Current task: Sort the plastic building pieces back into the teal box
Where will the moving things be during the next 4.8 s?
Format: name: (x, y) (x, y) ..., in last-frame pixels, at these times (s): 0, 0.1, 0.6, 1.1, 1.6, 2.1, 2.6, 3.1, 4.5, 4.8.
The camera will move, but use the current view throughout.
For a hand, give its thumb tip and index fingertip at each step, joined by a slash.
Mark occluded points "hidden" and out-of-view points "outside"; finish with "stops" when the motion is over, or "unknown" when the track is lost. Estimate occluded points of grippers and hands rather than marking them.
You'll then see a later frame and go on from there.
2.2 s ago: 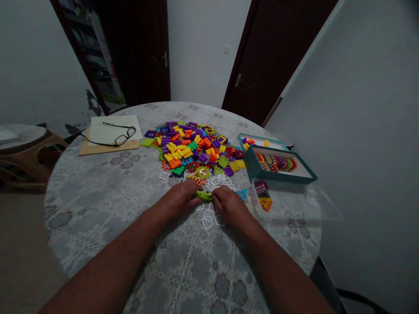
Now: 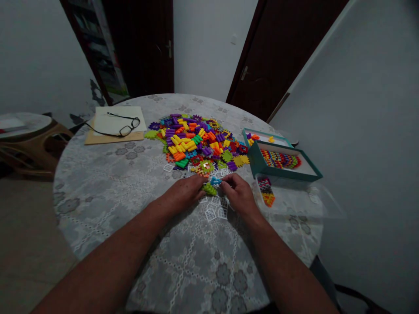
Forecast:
orange triangular piece: (268, 200) (268, 200) (268, 200) (268, 200) (264, 195) (263, 192) (263, 190) (266, 198) (263, 187) (263, 188)
right hand: (223, 182)/(222, 183) (223, 182)/(222, 182) (214, 189)/(209, 187) (279, 195)/(270, 189) (272, 204)/(264, 196) (271, 195)/(266, 195) (272, 189)/(272, 190) (279, 199)/(278, 200) (266, 188)/(271, 183) (268, 189)/(272, 173)

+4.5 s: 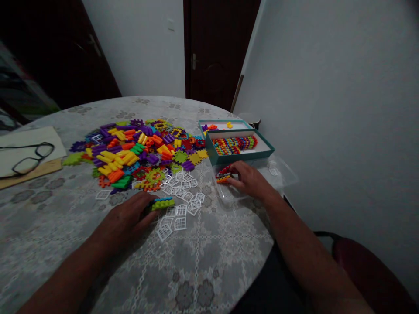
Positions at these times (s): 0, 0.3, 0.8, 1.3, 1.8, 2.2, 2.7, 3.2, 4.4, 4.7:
lime green toothed piece: (163, 205) (163, 204) (163, 204) (164, 204) (164, 205) (174, 201) (233, 184) (234, 186) (232, 194) (232, 194)
blue triangular piece: (164, 200) (164, 199) (164, 199) (164, 199) (164, 200) (173, 196) hidden hidden hidden hidden
left hand: (160, 211)/(159, 204) (160, 210)/(159, 204) (160, 211)/(159, 204) (160, 211)/(158, 204) (160, 211)/(160, 204) (169, 207)/(169, 198) (227, 191)/(227, 182) (227, 188)/(226, 182) (163, 229)/(161, 211) (158, 225)/(158, 215)
right hand: (226, 180)/(229, 174) (229, 180)/(229, 163) (229, 181)/(224, 173) (231, 181)/(225, 173) (232, 180)/(226, 175) (231, 179)/(226, 175) (232, 179)/(228, 175) (238, 179)/(232, 176) (185, 220)/(181, 211) (173, 233)/(170, 220)

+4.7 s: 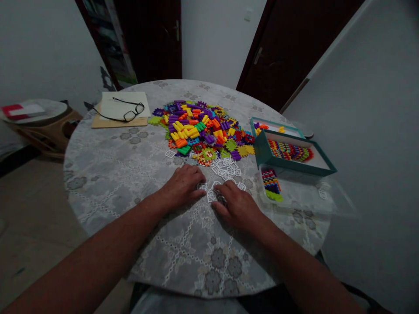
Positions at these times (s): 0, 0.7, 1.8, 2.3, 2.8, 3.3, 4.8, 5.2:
stack of white window pieces: (202, 187) (208, 182) (208, 170) (213, 174) (214, 174) (210, 172) (210, 172) (214, 177)
white window piece: (221, 200) (221, 200) (221, 200) (221, 200) (221, 200) hidden (221, 204) (219, 181)
left hand: (204, 192)/(204, 184) (208, 180)/(207, 181) (215, 170)/(212, 168) (216, 175)/(215, 170) (215, 178)/(218, 169) (209, 174)/(213, 163) (208, 174)/(214, 165) (214, 179)/(220, 171)
right hand: (215, 204)/(213, 192) (212, 197)/(209, 192) (226, 193)/(227, 190) (220, 182)/(220, 183) (228, 177)/(223, 177) (217, 189)/(215, 185) (222, 210)/(222, 203) (224, 183)/(220, 180)

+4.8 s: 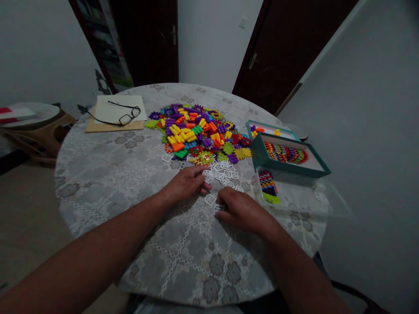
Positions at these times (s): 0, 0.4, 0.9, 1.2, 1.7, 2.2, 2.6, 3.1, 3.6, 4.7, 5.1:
stack of white window pieces: (207, 176) (211, 181) (212, 182) (203, 171) (204, 172) (205, 175) (205, 175) (205, 175) (211, 182) stops
white window piece: (219, 208) (215, 185) hidden hidden hidden hidden hidden hidden hidden hidden hidden
white window piece: (210, 200) (210, 200) (210, 200) (209, 199) hidden hidden hidden hidden (216, 183) hidden hidden
left hand: (205, 178)/(210, 169) (211, 183)/(216, 174) (214, 184)/(219, 175) (203, 176)/(207, 163) (204, 178)/(209, 166) (204, 181)/(210, 169) (203, 182)/(210, 169) (204, 182)/(211, 170) (214, 188)/(219, 177) (209, 185)/(215, 177) (210, 188)/(216, 179)
right hand: (220, 214)/(220, 207) (221, 187)/(217, 184) (220, 182)/(217, 181) (211, 202)/(213, 199) (212, 206)/(210, 201) (213, 206)/(209, 200) (213, 208)/(206, 201) (210, 199)/(205, 200) (218, 184)/(218, 183) (227, 210)/(227, 203) (227, 205)/(226, 202)

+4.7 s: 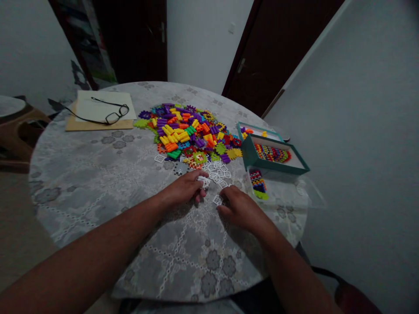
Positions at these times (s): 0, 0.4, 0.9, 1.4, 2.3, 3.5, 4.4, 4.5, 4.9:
stack of white window pieces: (204, 182) (203, 184) (203, 183) (205, 183) (205, 184) (205, 187) (205, 183) (206, 185) (251, 185)
white window piece: (217, 201) (215, 197) (212, 188) (209, 182) hidden hidden hidden hidden hidden
left hand: (204, 185)/(209, 177) (205, 188)/(210, 179) (204, 186)/(210, 178) (204, 191)/(211, 177) (202, 190)/(210, 176) (203, 194)/(211, 180) (209, 190)/(209, 167) (207, 192)/(208, 167) (209, 191)/(214, 171)
right hand: (221, 208)/(221, 201) (222, 203)/(220, 201) (218, 194)/(216, 194) (212, 182)/(212, 184) (223, 207)/(221, 203) (228, 200)/(227, 202) (203, 188)/(205, 179) (203, 189)/(204, 181) (250, 189)/(247, 181)

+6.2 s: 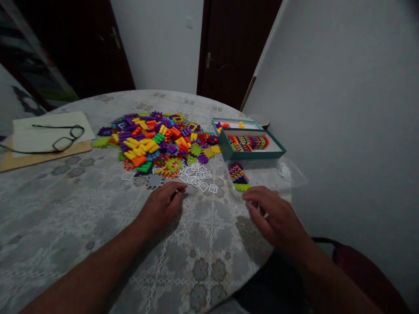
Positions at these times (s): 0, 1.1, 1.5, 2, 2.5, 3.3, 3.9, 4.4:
white window piece: (213, 188) (202, 188) (201, 187) (202, 187) (203, 187) (184, 182) (188, 185) (186, 186)
left hand: (183, 193)/(189, 189) (180, 194)/(186, 190) (183, 198)/(189, 197) (196, 192)/(201, 192) (200, 194)/(203, 188) (186, 184)/(186, 189) (188, 191)/(189, 191) (185, 190)/(186, 193)
right hand: (251, 205)/(243, 201) (201, 190)/(199, 191) (203, 191)/(201, 191) (203, 189)/(201, 190) (203, 188)/(200, 190) (208, 194)/(207, 192) (205, 192)/(204, 194) (205, 194)/(203, 192)

